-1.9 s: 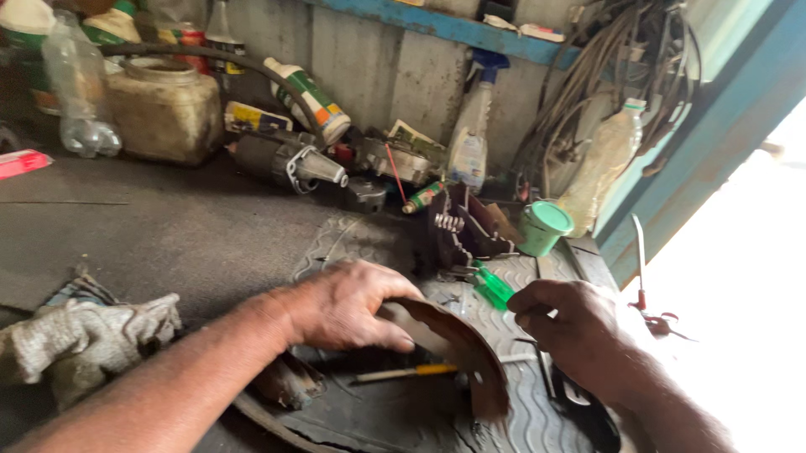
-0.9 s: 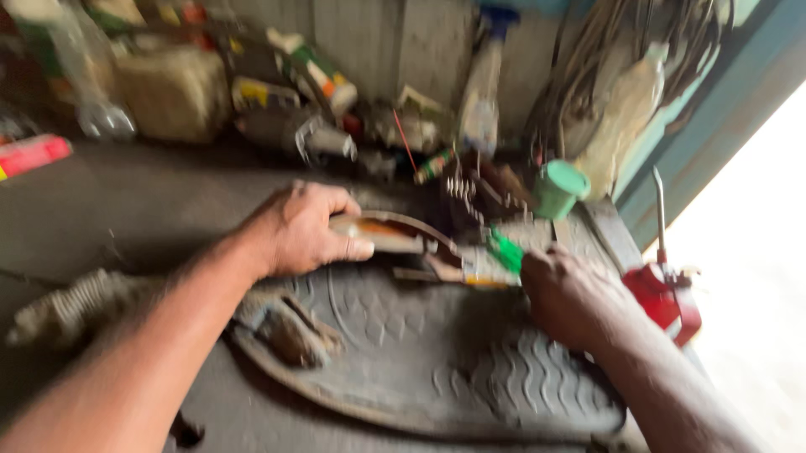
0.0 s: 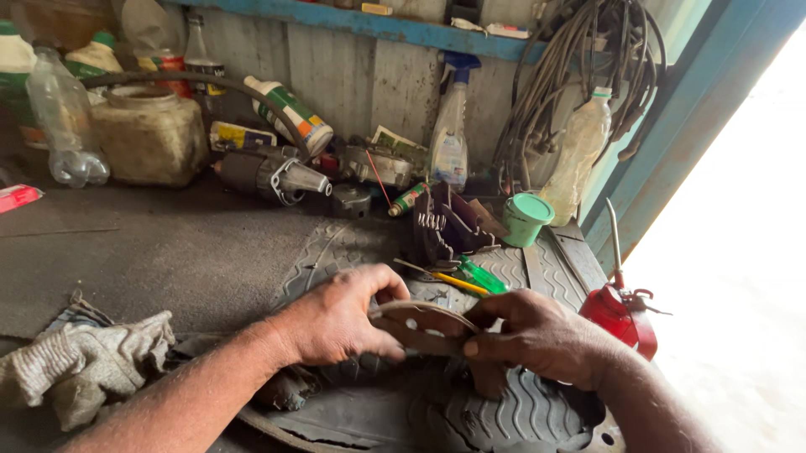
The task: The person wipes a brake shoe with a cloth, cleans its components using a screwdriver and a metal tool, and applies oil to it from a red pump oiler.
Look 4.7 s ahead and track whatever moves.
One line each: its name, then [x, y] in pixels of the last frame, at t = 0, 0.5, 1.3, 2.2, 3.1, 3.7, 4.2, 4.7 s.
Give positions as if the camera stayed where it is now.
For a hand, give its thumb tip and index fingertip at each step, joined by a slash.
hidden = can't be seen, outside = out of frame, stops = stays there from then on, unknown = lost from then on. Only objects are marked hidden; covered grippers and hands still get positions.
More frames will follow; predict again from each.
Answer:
rusty curved brake shoe: [426, 327] [410, 328] [423, 343] [407, 319] [411, 337] [426, 341] stops
rusty curved brake shoe: hidden outside outside outside outside outside outside [659, 341]
red pump oil can: [617, 320] [617, 320] [617, 320] [617, 320] [617, 320] [571, 227] [561, 234] [561, 234]
left hand: [402, 359]/[402, 305] [357, 335]/[372, 281] [355, 335]/[378, 292] [357, 269]/[363, 261] [392, 282]/[376, 277] [403, 296]/[387, 283] [401, 296]/[384, 286] [399, 297]/[382, 290]
right hand: [460, 350]/[459, 334] [470, 364]/[457, 323] [483, 351]/[460, 307] [493, 337]/[473, 287] [616, 311]/[662, 247] [573, 204]/[581, 192] [588, 352]/[605, 298] [630, 281]/[622, 264]

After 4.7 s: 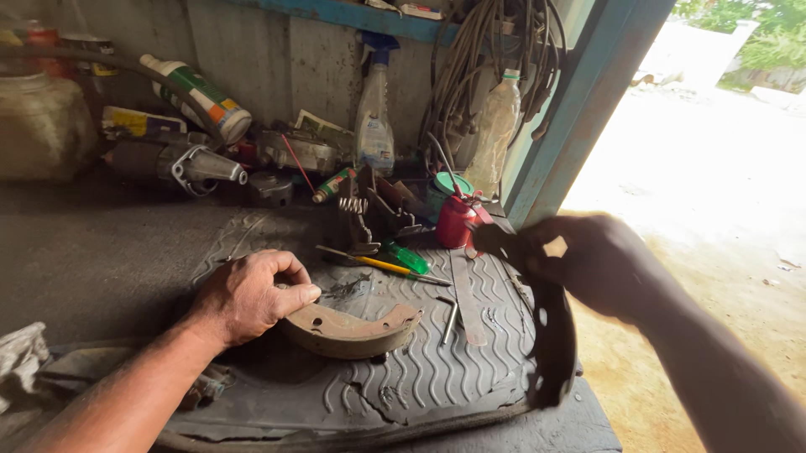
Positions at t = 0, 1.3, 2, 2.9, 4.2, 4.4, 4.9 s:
rusty curved brake shoe: [350, 333] [361, 347] [362, 345] [363, 349] [333, 342] [328, 339] [322, 337]
rusty curved brake shoe: [548, 315] [385, 240] stops
long flat metal blade: [467, 297] [467, 297] [513, 284] hidden [507, 317] [476, 299] [499, 311]
left hand: [316, 295]/[300, 290] [297, 286]/[306, 276] [311, 282]/[311, 272] [305, 284]/[292, 282] [284, 266]/[299, 267] [292, 269]/[308, 268] [289, 265]/[310, 260]
right hand: [528, 262]/[522, 246] [454, 322]/[479, 296] [554, 276]/[529, 278] [444, 305]/[419, 273] [368, 343]/[339, 327] [331, 330]/[311, 312] [342, 332]/[321, 318]

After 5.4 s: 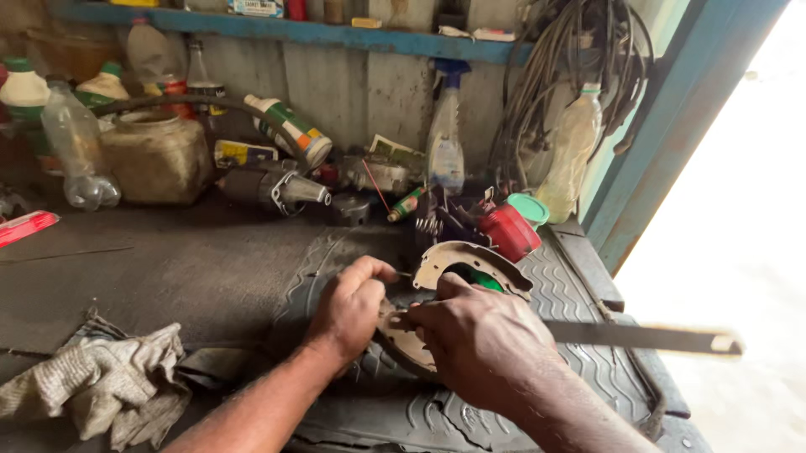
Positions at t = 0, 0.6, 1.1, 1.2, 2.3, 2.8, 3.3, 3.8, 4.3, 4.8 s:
rusty curved brake shoe: [403, 346] [410, 347] [404, 338] [402, 338] [401, 331] [394, 324] [396, 325] [396, 322] [395, 332] [422, 342]
long flat metal blade: [586, 333] [586, 335] [620, 309] [604, 311] [635, 309] [627, 306] [645, 312] [657, 333] [647, 335] [650, 337]
left hand: [373, 287]/[391, 279] [377, 276]/[391, 262] [376, 247]/[370, 236] [376, 242]/[370, 234] [374, 226]/[360, 234] [359, 216]/[355, 235] [355, 218]/[348, 226] [333, 250]/[347, 221] [371, 339]/[376, 295] [395, 397]/[383, 340]
right hand: [430, 336]/[414, 319] [425, 345]/[394, 332] [462, 354]/[441, 346] [443, 349]/[423, 342] [491, 321]/[472, 317] [481, 316]/[464, 307] [504, 291]/[485, 288] [517, 293]/[511, 290] [508, 306]/[505, 295] [511, 302]/[515, 281]

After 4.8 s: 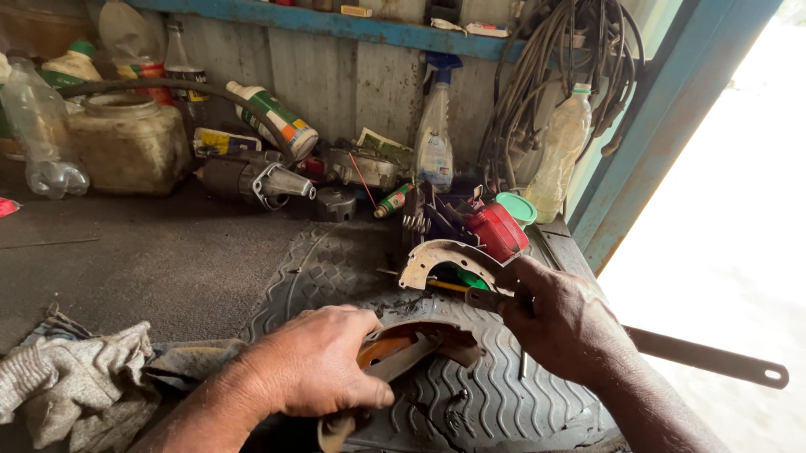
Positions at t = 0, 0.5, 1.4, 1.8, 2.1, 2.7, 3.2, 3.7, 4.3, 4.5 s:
rusty curved brake shoe: [409, 342] [418, 329] [416, 317] [409, 317] [413, 322] [400, 314] [419, 315] [417, 311] [392, 318] [397, 313]
long flat metal blade: [640, 340] [651, 342] [646, 365] [615, 318] [622, 320] [603, 310] [623, 355] [631, 369] [557, 374] [557, 374]
left hand: [380, 399]/[368, 340] [404, 358]/[410, 260] [402, 347]/[381, 327] [402, 344]/[387, 322] [399, 349]/[377, 329] [401, 341]/[379, 317] [405, 344]/[383, 324] [409, 337]/[388, 311] [403, 336]/[388, 325] [401, 334]/[384, 321]
right hand: [501, 303]/[505, 281] [501, 295]/[511, 283] [472, 328]/[463, 311] [462, 325]/[449, 302] [471, 320]/[455, 298] [448, 330]/[440, 309] [478, 296]/[464, 279] [495, 293]/[486, 282] [434, 314]/[414, 287] [436, 305]/[419, 277]

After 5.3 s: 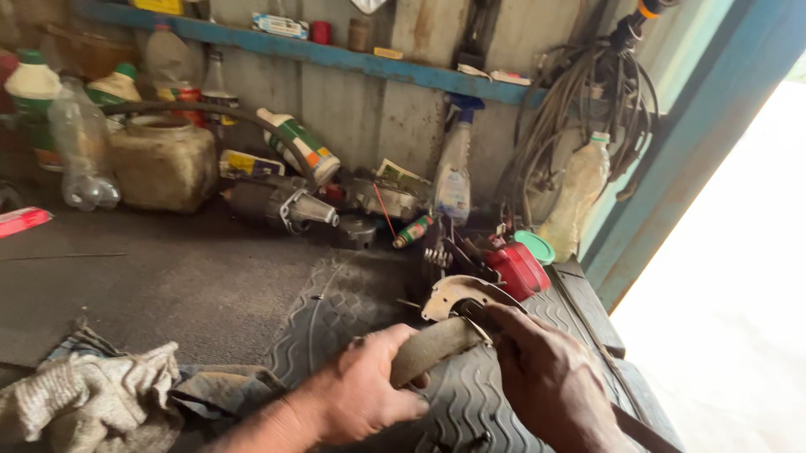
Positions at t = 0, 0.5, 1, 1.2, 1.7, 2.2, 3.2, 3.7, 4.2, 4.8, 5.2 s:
rusty curved brake shoe: [435, 346] [452, 420] stops
rusty curved brake shoe: [469, 289] [469, 289] [497, 297] [443, 273] [313, 234] [289, 244] stops
long flat metal blade: [630, 428] [508, 354] [505, 360] [505, 362] [503, 367] [518, 372] [509, 370] [512, 369] [514, 372] [515, 373] [528, 373]
brake shoe with spring and lever: [436, 259] [436, 259] [436, 259] [436, 259] [436, 259] [392, 262] [352, 251] stops
left hand: [426, 404]/[428, 357] [434, 360]/[419, 357] [474, 289]/[456, 273] [410, 257]/[402, 262] [286, 235]/[276, 220] [369, 290]/[364, 261] [315, 273]/[306, 247] [321, 283]/[304, 275] [323, 292]/[301, 284] [228, 233]/[219, 239] [303, 231]/[299, 222]
right hand: [496, 337]/[482, 305] [510, 380]/[498, 350] [504, 379]/[497, 346] [506, 378]/[497, 352] [502, 372]/[495, 348] [527, 375]/[517, 354] [516, 375]/[514, 360] [511, 367]/[512, 355] [521, 380]/[517, 358] [522, 380]/[518, 359] [524, 373]/[521, 358]

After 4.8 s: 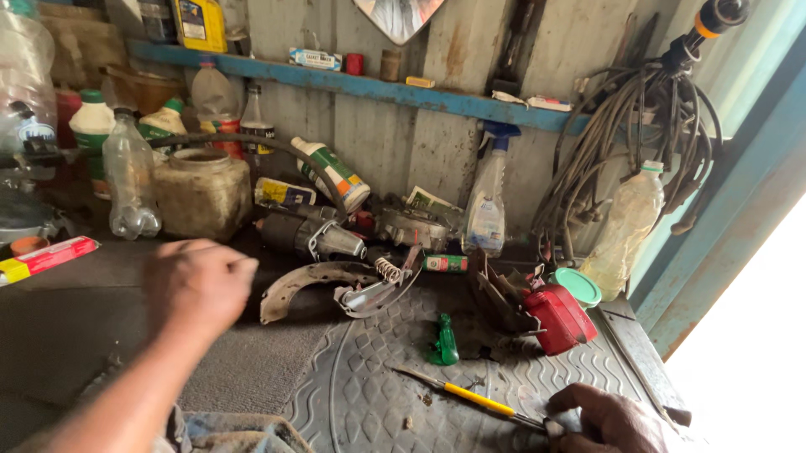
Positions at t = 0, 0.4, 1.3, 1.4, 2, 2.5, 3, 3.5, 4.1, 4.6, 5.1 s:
rusty curved brake shoe: outside outside outside outside outside [554, 400] [473, 403] [473, 403] [473, 403] [480, 408] [481, 392]
long flat metal blade: [554, 429] [570, 436] [576, 435] [572, 432] [576, 443] [619, 348] [550, 357] [595, 382] [602, 393] [572, 381] [555, 363]
green-handled screwdriver: [445, 341] [445, 341] [483, 382] [479, 387] [479, 344] [294, 350] [292, 335] stops
thin yellow-handled metal tool: [477, 399] [477, 399] [505, 405] [501, 408] [504, 343] [311, 357] [284, 369] stops
left hand: [251, 268]/[243, 274] [323, 271]/[320, 260] [484, 401]/[475, 372] [478, 411]/[474, 381] [453, 356]/[467, 340] [296, 364]/[306, 336] outside outside [164, 300]/[162, 278] [424, 418]/[429, 364] [449, 411]/[442, 365]
right hand: [563, 440]/[558, 412] [565, 436]/[562, 415] [584, 444]/[570, 414] [585, 442]/[572, 419] [582, 451]/[568, 424] [624, 382]/[609, 365] [567, 395]/[557, 362] [594, 408]/[589, 380] [595, 413]/[590, 385] [582, 393]/[579, 366] [561, 385]/[543, 357]

